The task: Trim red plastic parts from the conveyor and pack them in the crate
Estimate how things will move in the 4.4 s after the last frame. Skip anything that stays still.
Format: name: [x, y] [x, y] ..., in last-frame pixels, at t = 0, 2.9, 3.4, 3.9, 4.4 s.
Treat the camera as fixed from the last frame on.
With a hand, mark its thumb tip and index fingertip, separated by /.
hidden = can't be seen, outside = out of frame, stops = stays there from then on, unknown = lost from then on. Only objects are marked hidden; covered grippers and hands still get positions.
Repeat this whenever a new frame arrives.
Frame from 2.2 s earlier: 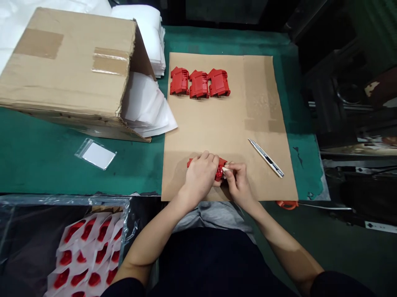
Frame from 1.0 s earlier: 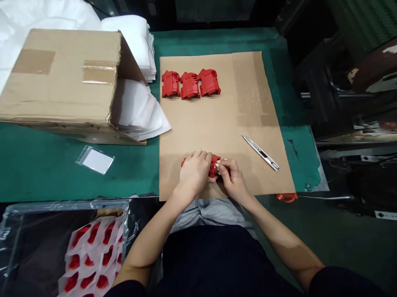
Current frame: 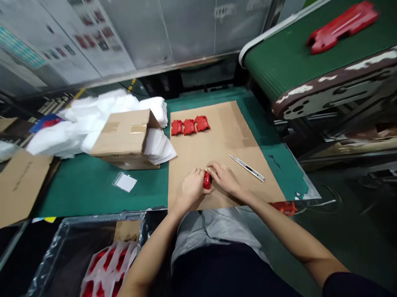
assembled red plastic housing: [206, 180] [252, 182] [237, 188] [240, 222] [225, 215]
small beige pad: [208, 169] [233, 164] stops
white foam pouch: [160, 148] [160, 148] [159, 143] [243, 175] [229, 180]
right hand: [209, 168]/[206, 169] [245, 189]/[250, 173] [229, 194]/[237, 179] [235, 222]/[236, 209] [233, 206]/[225, 197]

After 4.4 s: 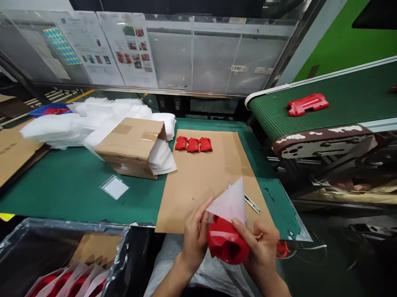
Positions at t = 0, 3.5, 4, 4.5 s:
silver utility knife: [249, 201] [236, 154] [240, 152] hidden
left hand: [208, 213]/[213, 203] [213, 210]/[228, 205] unknown
right hand: [234, 232]/[229, 220] [233, 160]/[235, 154] [236, 156]/[239, 153] [229, 151]/[230, 151]

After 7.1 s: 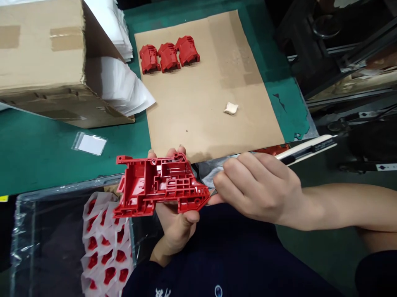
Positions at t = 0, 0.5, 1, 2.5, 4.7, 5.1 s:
silver utility knife: [298, 153] [297, 157] [296, 155] [271, 148] [248, 179] [246, 174]
red plastic half shell: hidden hidden [165, 182] [202, 164] [190, 158] [180, 164]
right hand: [207, 185]/[224, 184] [208, 186]/[226, 184] [211, 189]/[226, 180] [200, 198]/[211, 181] [236, 198]/[233, 187] [189, 201]/[203, 187]

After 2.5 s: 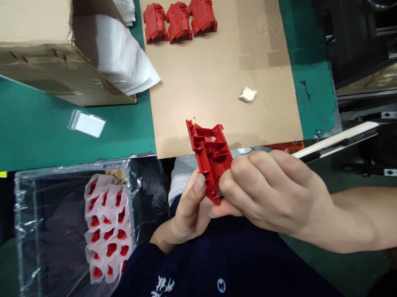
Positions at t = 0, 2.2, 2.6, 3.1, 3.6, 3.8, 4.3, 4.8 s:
silver utility knife: [323, 147] [274, 181] [271, 175] [273, 174] [278, 176] stops
red plastic half shell: [211, 157] [203, 150] [188, 156] [187, 154] [188, 154] stops
left hand: [176, 180]/[188, 172] [195, 158]/[214, 141] [190, 175]/[202, 154] [187, 172]/[198, 153] [192, 169]/[206, 154] [193, 171]/[207, 153] [194, 171]/[212, 151] [190, 168]/[204, 148]
right hand: [214, 200]/[225, 178] [260, 205]/[249, 188] [198, 201]/[212, 182] [196, 197]/[211, 183] [199, 194]/[218, 194] [200, 194]/[220, 194] [201, 195]/[222, 194] [204, 195]/[224, 192]

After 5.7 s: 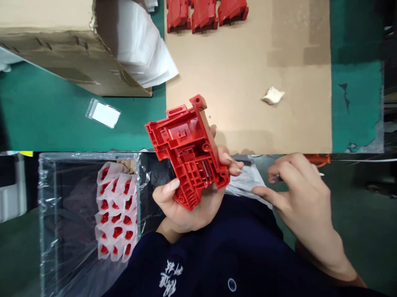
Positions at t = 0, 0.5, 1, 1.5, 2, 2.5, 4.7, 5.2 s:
silver utility knife: [320, 174] [381, 119] hidden hidden hidden hidden hidden hidden
red plastic half shell: [188, 153] [202, 122] [200, 113] [200, 118] [201, 119] [206, 113] stops
red plastic half shell: hidden hidden hidden hidden hidden [194, 181] [215, 194] [215, 195]
left hand: [176, 175]/[208, 135] [203, 128]/[189, 101] [184, 121]/[181, 107] [181, 128]/[181, 112] [190, 137]/[191, 118] [211, 194]/[204, 157] [196, 181]/[200, 163] unknown
right hand: [254, 178]/[267, 183] [354, 140]/[331, 143] unknown

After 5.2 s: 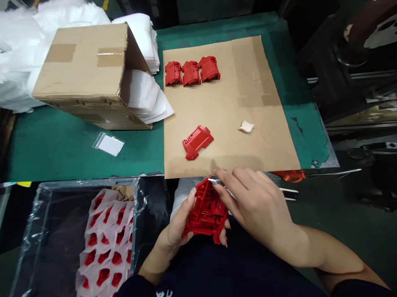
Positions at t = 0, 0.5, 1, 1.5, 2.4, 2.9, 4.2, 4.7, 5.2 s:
small beige pad: [246, 127] [246, 127] [246, 127] [246, 127] [246, 127] [246, 127] [246, 127] [224, 136] [210, 139]
silver utility knife: [287, 194] [290, 195] [263, 117] [278, 127] stops
red plastic half shell: [198, 142] [198, 142] [198, 142] [197, 147] [207, 175] [207, 189] [207, 148] [203, 150] [199, 149]
red plastic half shell: [207, 211] [207, 211] [201, 218] [200, 203] [199, 183] [211, 178] [209, 140] [205, 140] [201, 140]
right hand: [219, 182]/[217, 174] [221, 185]/[218, 177] [260, 119]/[262, 124] [206, 126]/[213, 146] [226, 188]/[219, 207] [232, 193]/[210, 197] [210, 156]/[213, 141] [222, 137]/[218, 139] [212, 141]/[215, 149]

